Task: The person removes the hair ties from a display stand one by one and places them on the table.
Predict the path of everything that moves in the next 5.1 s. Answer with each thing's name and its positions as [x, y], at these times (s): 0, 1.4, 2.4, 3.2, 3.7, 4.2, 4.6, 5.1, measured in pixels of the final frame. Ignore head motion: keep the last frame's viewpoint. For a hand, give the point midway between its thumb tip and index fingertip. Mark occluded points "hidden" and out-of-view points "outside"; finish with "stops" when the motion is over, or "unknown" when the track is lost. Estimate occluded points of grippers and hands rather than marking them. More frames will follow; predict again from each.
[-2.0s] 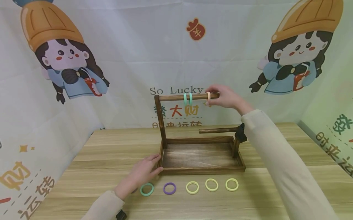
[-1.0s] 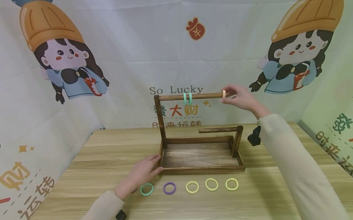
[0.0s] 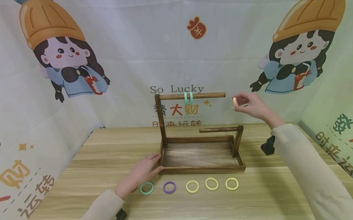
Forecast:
peach hair tie: [235, 103] [238, 113] [237, 126] [235, 145] [235, 159] [237, 170] [240, 177] [247, 182]
right hand: [224, 104] [226, 115] [226, 127] [224, 145] [223, 157] [226, 167] [229, 175] [233, 179]

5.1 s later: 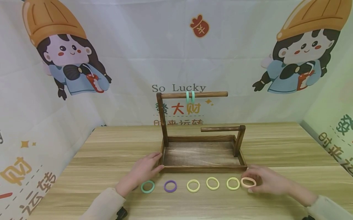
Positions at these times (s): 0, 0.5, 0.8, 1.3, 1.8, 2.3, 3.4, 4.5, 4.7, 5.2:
right hand: [235, 179] [238, 178] [239, 177] [242, 166] [245, 147] [244, 126] [230, 99] [200, 88] [195, 89] [191, 92]

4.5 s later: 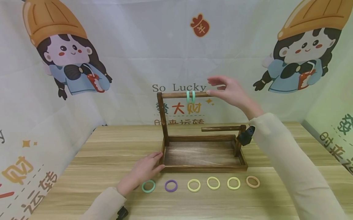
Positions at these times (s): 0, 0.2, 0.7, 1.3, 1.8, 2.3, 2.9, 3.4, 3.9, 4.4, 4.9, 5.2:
mint green hair tie: [194, 96] [194, 96] [194, 96] [194, 96] [194, 96] [197, 96] [208, 95] [214, 95] [219, 94] [227, 93] [234, 96] [236, 99]
right hand: [201, 88] [196, 88] [191, 92] [188, 98] [186, 98] [190, 98] [200, 98] [206, 97] [211, 97] [217, 96] [224, 98] [226, 101]

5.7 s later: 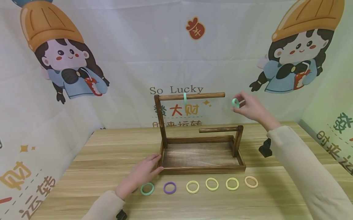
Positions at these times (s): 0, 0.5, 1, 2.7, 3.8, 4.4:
mint green hair tie: [236, 103] [240, 106] [244, 110] [253, 129] [258, 146] [264, 158]
right hand: [225, 105] [228, 108] [231, 111] [239, 128] [244, 145] [250, 157]

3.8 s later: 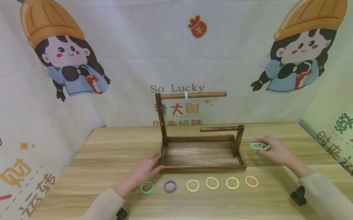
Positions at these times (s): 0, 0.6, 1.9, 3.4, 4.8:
mint green hair tie: [259, 146] [265, 158] [269, 176] stops
right hand: [245, 145] [250, 157] [254, 173] [244, 125] [217, 92]

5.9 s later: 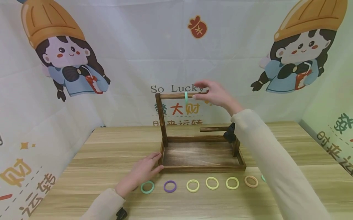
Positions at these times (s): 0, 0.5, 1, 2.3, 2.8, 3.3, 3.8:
mint green hair tie: [186, 97] [186, 97] [186, 97] [188, 96] [200, 94] [213, 94] [223, 94]
right hand: [188, 92] [182, 96] [180, 99] [181, 98] [192, 97] [203, 97] [212, 96]

